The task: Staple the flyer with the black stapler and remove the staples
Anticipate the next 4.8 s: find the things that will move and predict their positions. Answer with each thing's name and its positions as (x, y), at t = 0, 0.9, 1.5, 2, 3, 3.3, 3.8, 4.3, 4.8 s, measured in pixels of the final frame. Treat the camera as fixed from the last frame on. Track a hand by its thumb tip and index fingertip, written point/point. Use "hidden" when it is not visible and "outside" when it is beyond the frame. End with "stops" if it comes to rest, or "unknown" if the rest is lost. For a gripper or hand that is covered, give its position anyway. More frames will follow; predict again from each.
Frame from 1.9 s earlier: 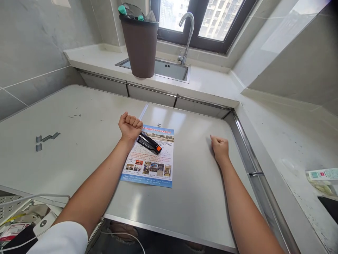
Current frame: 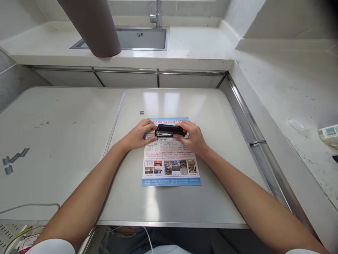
short strip of staples: hidden hidden hidden (149, 126) (141, 120) (139, 118) (143, 123) (148, 128) (154, 133)
left hand: (158, 139)/(158, 131) (159, 139)/(156, 135) (159, 140)/(156, 135) (154, 133)/(152, 119) (144, 120)/(148, 118) (136, 114)/(139, 114) (151, 122)/(154, 120) (153, 130)/(155, 125) (158, 134)/(160, 127)
right hand: (174, 134)/(174, 129) (186, 125)/(190, 137) (174, 131)/(176, 127) (177, 133)/(173, 129) (183, 130)/(176, 131) (177, 134)/(175, 130) (176, 137)/(176, 130) (165, 146)/(156, 143) (165, 144)/(153, 142)

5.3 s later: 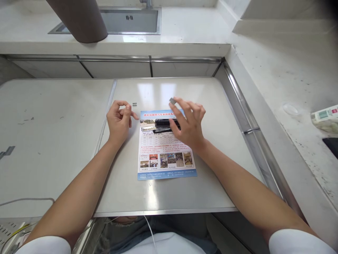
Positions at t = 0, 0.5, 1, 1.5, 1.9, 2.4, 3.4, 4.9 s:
short strip of staples: (134, 104) (133, 103) (135, 110) (143, 113) (150, 116) hidden hidden hidden
short strip of staples: (173, 101) (199, 100) (197, 99) stops
left hand: (131, 107)/(131, 109) (139, 115)/(140, 106) (134, 114)/(137, 112) (143, 112)/(147, 110) (152, 120)/(152, 114) (155, 128)/(155, 125) (155, 130)/(155, 132) (155, 130)/(154, 130)
right hand: (172, 120)/(167, 105) (193, 108)/(195, 103) (189, 105)/(186, 110) (168, 128)/(164, 120) stops

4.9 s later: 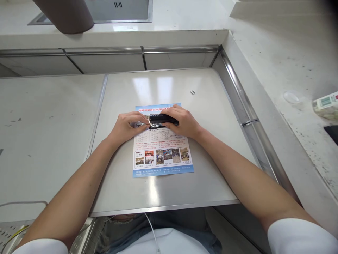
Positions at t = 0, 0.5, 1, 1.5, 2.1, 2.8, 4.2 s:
black stapler with orange button: (163, 121) (165, 120) (162, 125) (174, 106) (185, 102) (182, 103) (188, 103)
left hand: (150, 126)/(149, 126) (143, 130)/(142, 131) (155, 132)/(149, 126) (148, 119)/(153, 112) (145, 121)/(153, 117) (142, 124)/(153, 119) (141, 124)/(152, 120)
right hand: (165, 123)/(159, 116) (169, 121)/(163, 115) (163, 127)/(160, 122) (178, 108)/(176, 101) (189, 104)/(182, 93) (184, 104)/(175, 97) (186, 108)/(174, 103)

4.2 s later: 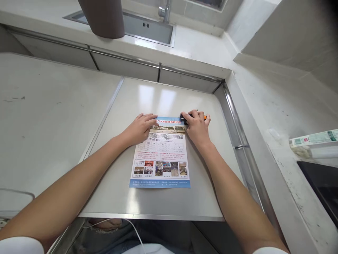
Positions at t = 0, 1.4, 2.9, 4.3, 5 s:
black stapler with orange button: (191, 119) (163, 137) (156, 133) (156, 133) (163, 133)
blue and white printed flyer: (162, 150) (165, 152) (158, 149) (128, 146) (163, 149)
left hand: (147, 128)/(158, 127) (143, 117)/(148, 114) (107, 101)/(97, 107) (102, 95)/(94, 106) (151, 132)/(155, 128)
right hand: (190, 123)/(180, 116) (167, 143)/(164, 138) (153, 114)/(158, 104) (140, 126)/(142, 121) (163, 139)/(165, 134)

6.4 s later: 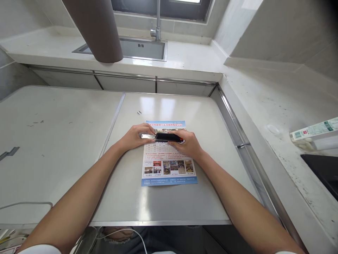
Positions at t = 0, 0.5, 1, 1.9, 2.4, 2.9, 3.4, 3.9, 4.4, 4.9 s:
black stapler with orange button: (168, 137) (165, 135) (173, 134) (174, 138) (174, 138) (174, 138) (174, 138) (174, 138) (177, 133) (178, 133)
short strip of staples: (139, 112) (139, 112) (139, 112) (139, 112) (139, 112) (139, 112) (139, 113) (143, 117) (149, 121) hidden
left hand: (156, 142)/(154, 136) (151, 129)/(156, 127) (143, 116)/(145, 120) (157, 139)/(164, 136) (159, 143)/(162, 143) (140, 121)/(141, 118) (138, 122)/(143, 116) (139, 122)/(142, 119) (148, 122)/(152, 120) (156, 132)/(158, 126)
right hand: (169, 141)/(167, 134) (171, 141)/(163, 140) (174, 139)/(175, 133) (167, 143)/(161, 139) (165, 145)/(162, 146) (203, 121)/(201, 123) (201, 124)/(202, 117) (192, 122)/(189, 121) (174, 137)/(171, 129) (173, 137)/(171, 131)

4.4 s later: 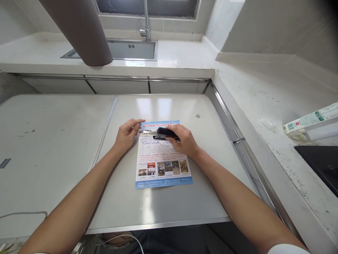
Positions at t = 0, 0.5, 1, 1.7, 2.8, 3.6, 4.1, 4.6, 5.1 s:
black stapler with orange button: (167, 134) (169, 135) (168, 137) (164, 145) (180, 124) (174, 126) (174, 126) (175, 128) (185, 123)
blue and white printed flyer: (163, 153) (163, 153) (163, 153) (163, 153) (155, 162) (157, 163) stops
left hand: (141, 124)/(145, 122) (149, 133)/(152, 128) (153, 139)/(155, 138) (156, 144)/(155, 140) (150, 137)/(157, 134) stops
right hand: (167, 137)/(164, 130) (167, 138)/(165, 132) (166, 140)/(164, 133) (164, 147)/(159, 140) (185, 124)/(180, 118) (184, 126)/(174, 120) (185, 127)/(173, 120) (184, 131)/(171, 124) (194, 126)/(190, 116)

